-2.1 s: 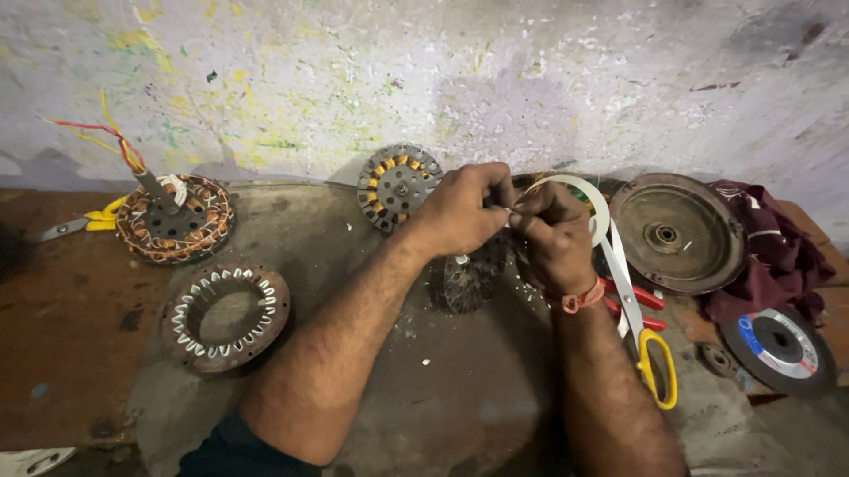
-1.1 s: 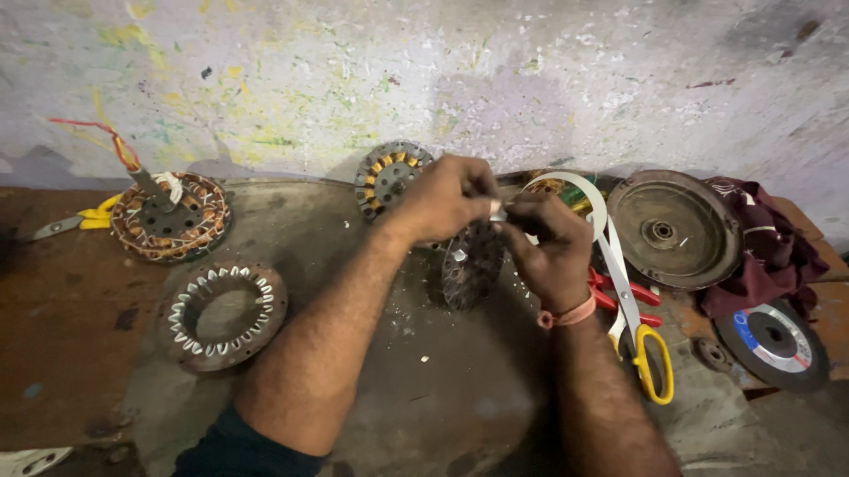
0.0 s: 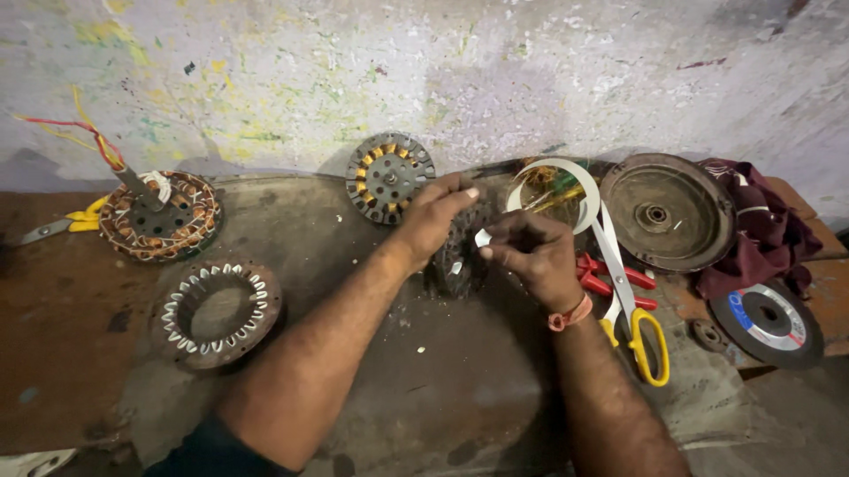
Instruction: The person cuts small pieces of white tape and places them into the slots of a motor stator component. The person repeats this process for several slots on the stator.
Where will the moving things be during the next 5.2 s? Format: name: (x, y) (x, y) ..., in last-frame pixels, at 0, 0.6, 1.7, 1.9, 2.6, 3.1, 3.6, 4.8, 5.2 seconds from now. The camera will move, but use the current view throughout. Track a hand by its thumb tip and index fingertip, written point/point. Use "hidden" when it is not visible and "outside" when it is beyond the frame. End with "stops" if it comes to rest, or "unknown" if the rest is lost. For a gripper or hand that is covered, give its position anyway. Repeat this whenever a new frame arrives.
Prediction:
dark slotted stator core with shaft: (460, 254) (452, 244) (448, 248) (448, 242) (450, 244) (454, 248) (455, 245) (516, 242) (515, 241)
small white tape piece: (482, 238) (455, 249) (454, 248) (449, 249) (452, 249) (454, 250) (453, 251) (526, 237) (514, 244)
left hand: (471, 198)/(480, 199) (458, 195)/(489, 201) (461, 199)/(491, 200) (458, 198)/(491, 199) (458, 201)/(490, 202) (457, 200)/(491, 203) (457, 199)/(489, 202) (493, 244)/(496, 236) (503, 244)/(504, 235)
right hand: (486, 252)/(494, 236) (460, 261)/(464, 246) (456, 256)/(463, 238) (452, 260)/(462, 246) (465, 272)/(455, 259) (468, 261)/(470, 245) (460, 259)/(467, 248) (513, 285)/(539, 202) (525, 275)/(538, 205)

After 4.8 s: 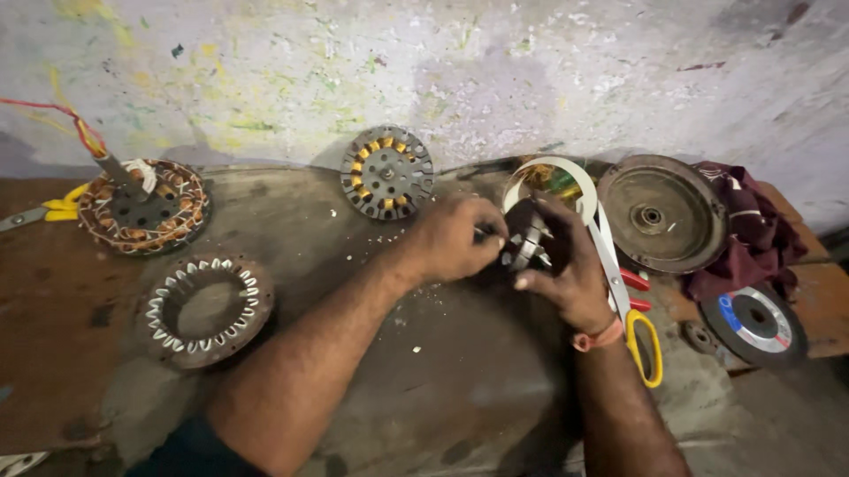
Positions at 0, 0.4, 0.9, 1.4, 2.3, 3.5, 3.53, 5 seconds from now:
dark slotted stator core with shaft: (525, 241) (523, 240) (519, 246) (517, 245) (517, 245) (484, 241) stops
small white tape piece: (532, 236) (521, 243) (525, 257) (524, 258) (520, 245) (457, 233) stops
left hand: (498, 243)/(501, 235) (509, 242)/(509, 233) (511, 248)/(503, 245) (513, 253)/(506, 245) (500, 251)/(512, 237) (446, 245)/(435, 225) (446, 244)/(436, 227) (438, 181)/(430, 178)
right hand: (519, 285)/(546, 201) (531, 275)/(545, 204) (530, 260)/(541, 210) (526, 261)/(538, 208) (527, 251)/(536, 207) (483, 262)/(479, 233) (482, 263)/(477, 234) (521, 253)/(526, 243)

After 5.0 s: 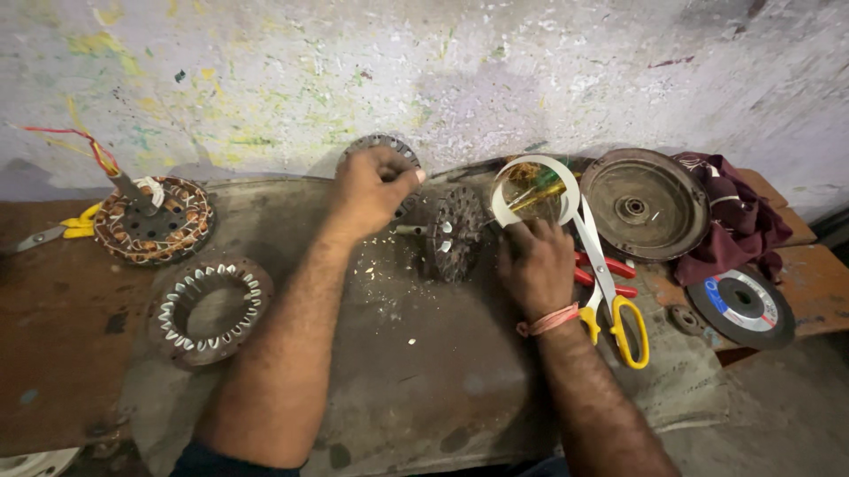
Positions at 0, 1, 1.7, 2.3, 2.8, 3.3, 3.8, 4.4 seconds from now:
large yellow-handled scissors: (605, 282) (605, 282) (602, 275) (603, 290) (501, 245) (495, 248) stops
coiled white tape strip: (535, 196) (549, 177) (538, 191) (539, 178) stops
left hand: (420, 177)/(414, 175) (499, 242)/(499, 198) (485, 202)/(474, 200) (475, 143)/(471, 131) (474, 141)/(473, 122) (467, 140)/(466, 128) stops
right hand: (505, 240)/(509, 230) (520, 217)/(536, 213) (581, 321)/(611, 302) (599, 342)/(597, 275) (511, 303)/(504, 250) (501, 303)/(495, 253) stops

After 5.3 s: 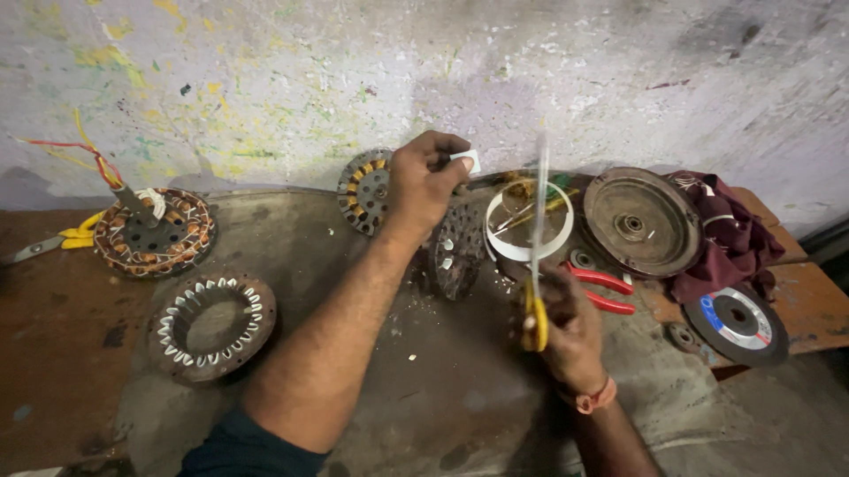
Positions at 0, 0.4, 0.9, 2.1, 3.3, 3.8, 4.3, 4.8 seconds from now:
large yellow-handled scissors: (536, 265) (640, 241) (621, 245) (614, 263) (614, 263) (614, 263) (617, 257) (648, 303)
small white tape piece: (466, 162) (502, 186) (525, 337) (511, 333) (509, 336) (512, 337) (511, 329) (510, 330)
left hand: (469, 165)/(468, 151) (499, 183)/(499, 174) (515, 327)/(525, 324) (505, 323)/(510, 295) (496, 328)/(511, 304) (492, 336)/(508, 317) (502, 336)/(500, 304) (512, 336)/(501, 276)
right hand: (530, 319)/(540, 267) (624, 270)/(637, 254) (604, 266)/(601, 250) (522, 336)/(518, 318) (530, 341)/(519, 330) (543, 356)/(523, 333) (592, 251)/(586, 229) (625, 284)/(617, 267)

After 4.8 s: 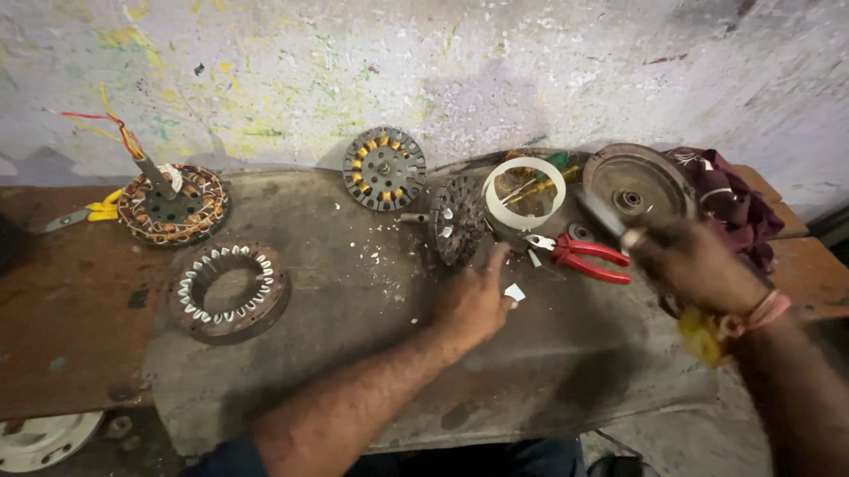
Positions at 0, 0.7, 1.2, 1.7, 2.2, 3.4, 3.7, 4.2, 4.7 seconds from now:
large yellow-handled scissors: (650, 265) (603, 312) (625, 330) (629, 329) (629, 325) (637, 334) (637, 335) (644, 312) (624, 324)
left hand: (516, 298)/(504, 241) (511, 310)/(519, 234) (518, 307)/(519, 235) (519, 295)/(521, 245) (525, 305)/(485, 240) (494, 306)/(500, 246) (494, 305)/(499, 255) (495, 300)/(505, 250) (489, 298)/(501, 246)
right hand: (626, 246)/(620, 232) (559, 296)/(543, 281) (539, 300)/(536, 285) (542, 294)/(546, 288) (545, 299)/(538, 279) (556, 329)/(523, 295) (559, 335)/(525, 301) (583, 324)/(535, 289) (550, 323)/(519, 295)

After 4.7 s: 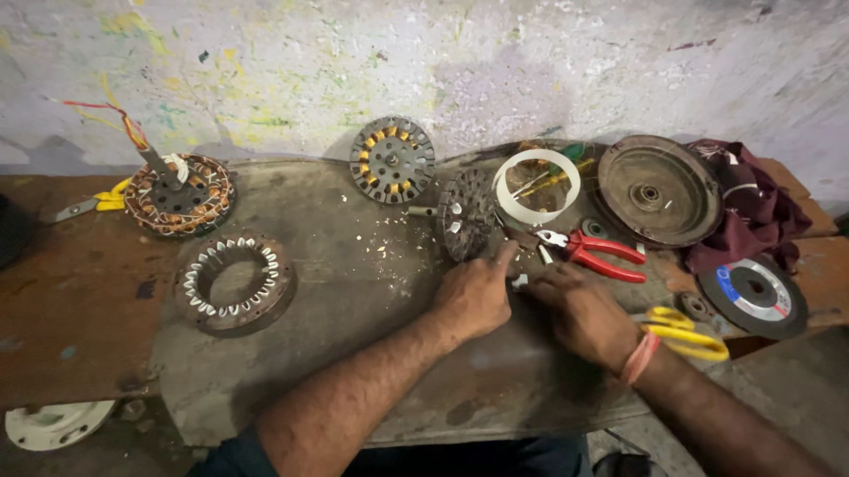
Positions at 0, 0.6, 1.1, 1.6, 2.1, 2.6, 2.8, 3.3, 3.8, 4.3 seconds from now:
large yellow-handled scissors: (637, 321) (638, 282) (635, 280) stops
small white tape piece: (520, 281) (526, 283) (520, 288) (506, 293) (506, 292) (507, 294) (507, 294) (507, 296) (509, 296) hidden
left hand: (498, 291)/(511, 238) (515, 285)/(530, 249) (514, 282)/(516, 278) (502, 285)/(502, 281) (500, 282)/(503, 254) (497, 288)/(501, 268) (499, 288)/(503, 268) (497, 287)/(506, 265) (493, 300)/(510, 261) (493, 301)/(506, 276)
right hand: (559, 317)/(528, 289) (583, 322)/(555, 300) (564, 290)/(564, 267) (519, 295)/(522, 282) (518, 294)/(511, 281) (520, 295)/(512, 285) (523, 297)/(513, 285) (524, 297)/(512, 287) (529, 308)/(515, 292) (535, 319)/(517, 293)

